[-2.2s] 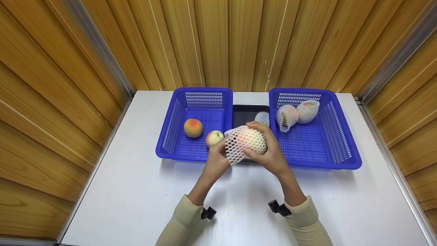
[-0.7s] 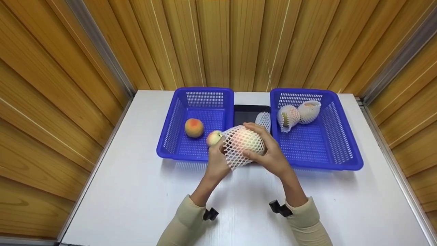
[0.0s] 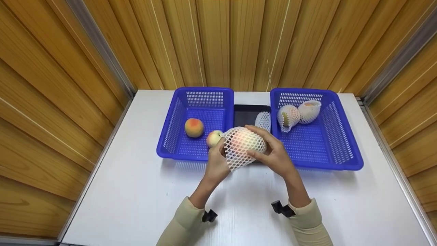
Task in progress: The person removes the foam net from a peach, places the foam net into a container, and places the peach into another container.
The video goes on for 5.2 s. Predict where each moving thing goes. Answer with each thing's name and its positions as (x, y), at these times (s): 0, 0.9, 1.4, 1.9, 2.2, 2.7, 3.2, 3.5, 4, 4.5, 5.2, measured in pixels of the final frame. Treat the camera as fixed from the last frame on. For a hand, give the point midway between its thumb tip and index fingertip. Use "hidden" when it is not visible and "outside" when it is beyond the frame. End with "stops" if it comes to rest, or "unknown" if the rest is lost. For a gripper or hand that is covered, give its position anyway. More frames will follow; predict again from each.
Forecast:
pink and yellow peach: (246, 142) (242, 143) (239, 143) (238, 145) (233, 144) (224, 140) (209, 134) (202, 133) (195, 130) (191, 130) (188, 131)
white foam net: (242, 146) (242, 146) (242, 145) (246, 145) (248, 143) (257, 138) (261, 136) (262, 135) (258, 132) (254, 120) (245, 123)
left hand: (245, 150) (243, 150) (239, 150) (238, 151) (235, 148) (225, 143) (211, 137) (205, 135) (199, 133) (194, 133) (191, 133)
right hand: (252, 143) (251, 143) (254, 144) (261, 143) (263, 142) (273, 137) (277, 134) (276, 133) (274, 135) (262, 125) (245, 131)

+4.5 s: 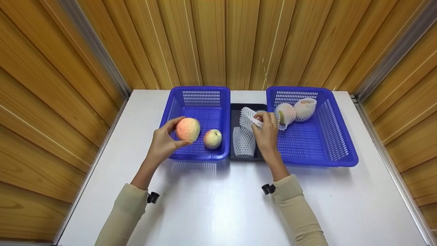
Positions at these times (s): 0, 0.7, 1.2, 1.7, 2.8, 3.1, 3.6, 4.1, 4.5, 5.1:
pink and yellow peach: (188, 130) (184, 130) (183, 131) (182, 130) (184, 142) stops
white foam net: (251, 119) (242, 122) stops
left hand: (191, 132) (188, 133) (187, 133) (186, 132) (190, 143) (190, 143) (191, 141) (199, 143) (211, 147) (234, 152)
right hand: (259, 124) (241, 130) (239, 136) (239, 135) (240, 141) (240, 141) (242, 141) (252, 140) (266, 139) (277, 136)

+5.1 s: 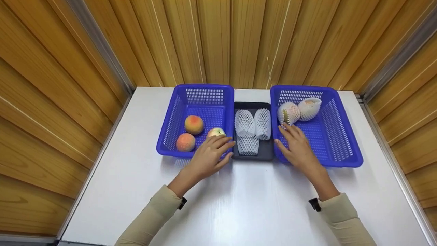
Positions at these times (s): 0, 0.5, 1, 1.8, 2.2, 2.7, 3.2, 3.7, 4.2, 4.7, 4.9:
yellow peach: (289, 113) (289, 113) (289, 113) (289, 113) (289, 113) (288, 113) (288, 114) (286, 113) (284, 109) (288, 122) (290, 128)
white foam net: (288, 114) (288, 114) (288, 114) (288, 114) (288, 114) (286, 115) (284, 116) (282, 114) (281, 109) (285, 122) (288, 129)
left hand: (237, 151) (256, 154) (272, 153) (285, 145) stops
right hand: (281, 136) (288, 135) (293, 133) (292, 130) (294, 127) (290, 111) (286, 115) (285, 115) (287, 112) (288, 122) (291, 128)

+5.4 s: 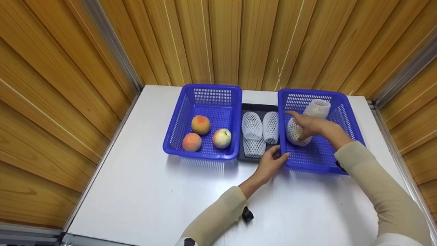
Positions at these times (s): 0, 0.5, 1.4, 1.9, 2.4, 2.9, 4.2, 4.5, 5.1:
yellow peach: (298, 131) (298, 134) (297, 133) (300, 125) (301, 117) (305, 118) (284, 129) (276, 131) (264, 137)
white foam net: (297, 132) (295, 134) (295, 134) (298, 127) (299, 118) (303, 118) (282, 129) (274, 131) (262, 138)
left hand: (291, 153) (292, 153) (291, 153) (291, 152) (291, 152) (291, 152) (268, 141) (261, 142) (244, 145)
right hand: (296, 129) (298, 136) (296, 133) (299, 126) (301, 117) (306, 118) (283, 130) (276, 131) (263, 138)

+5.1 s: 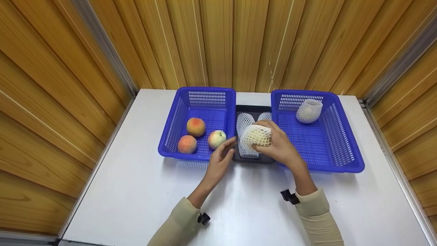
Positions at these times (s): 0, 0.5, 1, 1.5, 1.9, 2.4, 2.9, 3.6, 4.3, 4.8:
yellow peach: (258, 137) (249, 145) (245, 157) (244, 172) (244, 176) (244, 176) (244, 176) (242, 176) (249, 158) (251, 137)
white foam net: (255, 138) (246, 145) (243, 158) (242, 173) (242, 176) (243, 177) (243, 177) (240, 177) (247, 159) (249, 137)
left hand: (238, 146) (232, 145) (228, 147) (227, 149) (234, 162) (228, 173) (223, 174) (225, 173) (232, 168) (238, 152)
right hand: (256, 138) (248, 146) (245, 159) (244, 174) (244, 177) (243, 175) (238, 178) (240, 185) (248, 160) (251, 136)

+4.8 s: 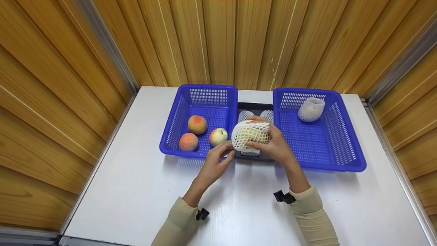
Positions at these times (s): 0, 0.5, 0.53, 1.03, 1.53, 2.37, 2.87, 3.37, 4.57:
yellow peach: (253, 135) (254, 135) (254, 135) (246, 140) (239, 143) (208, 133) (206, 123) (210, 115) (219, 117)
white foam net: (251, 135) (251, 133) (251, 133) (245, 137) (244, 140) (263, 119) (249, 127) (248, 127) (248, 131)
left hand: (240, 150) (244, 142) (244, 142) (247, 143) (243, 146) (216, 135) (213, 122) (216, 116) (226, 120)
right hand: (253, 135) (255, 132) (255, 132) (249, 135) (256, 140) (273, 122) (246, 138) (242, 142) (248, 142)

